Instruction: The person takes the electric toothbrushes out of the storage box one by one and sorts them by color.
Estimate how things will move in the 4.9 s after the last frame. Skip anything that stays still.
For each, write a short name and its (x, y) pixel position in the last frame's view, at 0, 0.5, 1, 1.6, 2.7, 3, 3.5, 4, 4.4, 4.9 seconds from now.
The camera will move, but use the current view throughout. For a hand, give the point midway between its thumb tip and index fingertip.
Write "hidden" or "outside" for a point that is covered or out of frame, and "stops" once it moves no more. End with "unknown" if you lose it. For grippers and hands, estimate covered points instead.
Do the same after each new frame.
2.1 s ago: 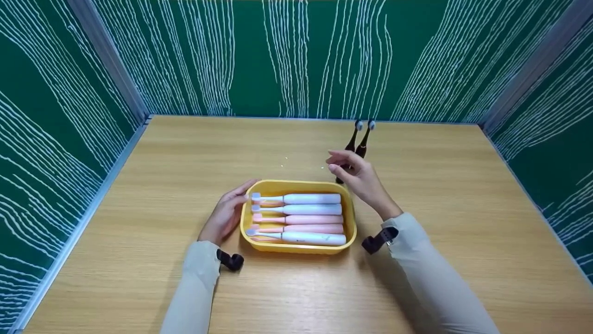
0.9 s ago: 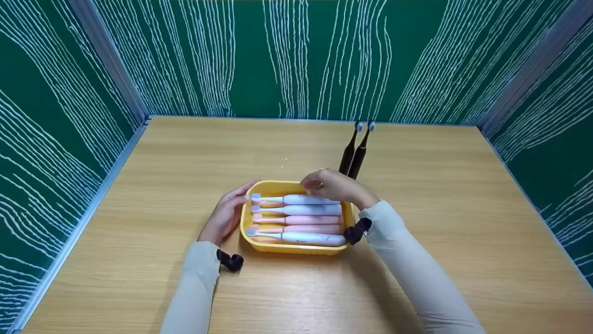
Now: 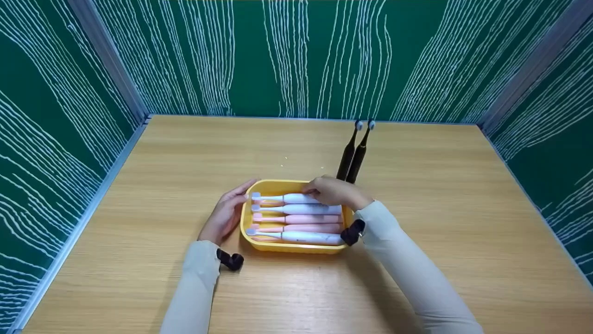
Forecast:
white electric toothbrush: (299, 199) (299, 199) (299, 200) (299, 201) (299, 197) (299, 193) (301, 184) (312, 168) (323, 163) (344, 157)
right hand: (317, 193) (317, 196) (319, 197) (319, 199) (320, 196) (321, 192) (325, 185) (334, 174) (344, 169) (360, 163)

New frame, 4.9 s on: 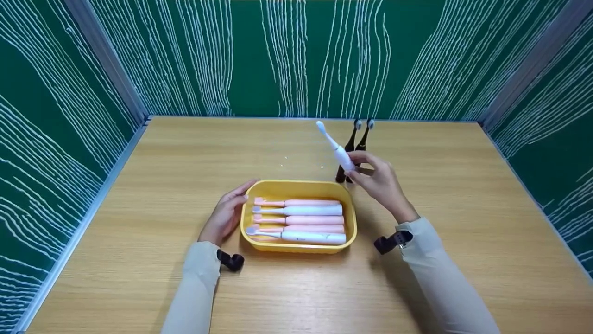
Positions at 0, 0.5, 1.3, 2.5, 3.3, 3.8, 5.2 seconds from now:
white electric toothbrush: (343, 158) (361, 150) (384, 153) (403, 156) stops
right hand: (359, 163) (375, 158) (394, 158) (412, 163) (411, 165) (411, 165) (418, 161)

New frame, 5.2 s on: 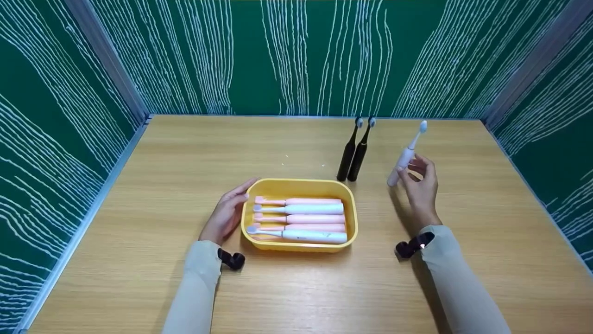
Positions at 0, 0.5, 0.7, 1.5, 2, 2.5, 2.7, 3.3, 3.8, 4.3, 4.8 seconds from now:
right hand: (420, 160) (420, 160) (414, 162) (378, 166) (357, 174) (341, 189) (337, 193) (329, 197) (324, 201) (319, 203) (321, 205)

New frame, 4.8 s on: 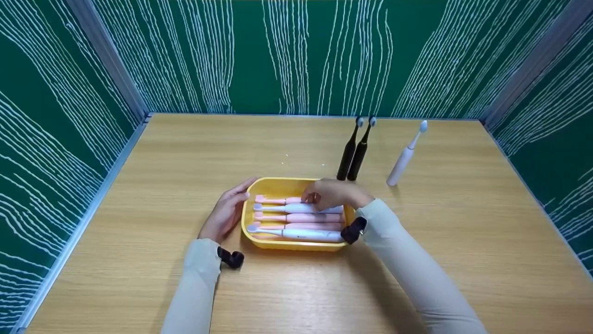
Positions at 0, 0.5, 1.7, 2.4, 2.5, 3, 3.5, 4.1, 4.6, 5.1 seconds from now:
white electric toothbrush: (300, 208) (301, 208) (303, 208) (302, 208) (302, 208) (303, 202) (305, 197) (306, 191) (314, 180) (322, 169)
right hand: (321, 204) (322, 205) (323, 207) (322, 209) (322, 208) (326, 203) (327, 198) (330, 193) (336, 183) (346, 176)

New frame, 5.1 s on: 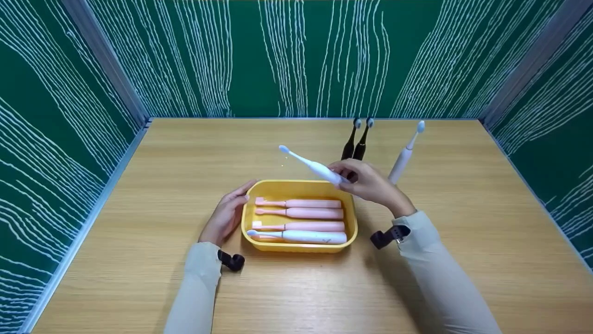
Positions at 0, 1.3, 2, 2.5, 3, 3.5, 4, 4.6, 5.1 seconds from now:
white electric toothbrush: (321, 171) (353, 155) (382, 154) (400, 155) (411, 157) (416, 161) stops
right hand: (344, 177) (371, 165) (395, 161) (409, 162) (419, 164) (424, 167) stops

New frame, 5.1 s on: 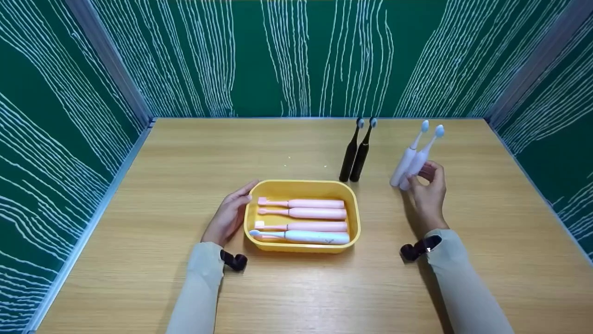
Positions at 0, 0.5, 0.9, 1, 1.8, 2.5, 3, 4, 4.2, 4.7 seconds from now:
right hand: (427, 168) (426, 168) (425, 168) (425, 168) (436, 166) (418, 163) (398, 165) (353, 175) (346, 180) (330, 200)

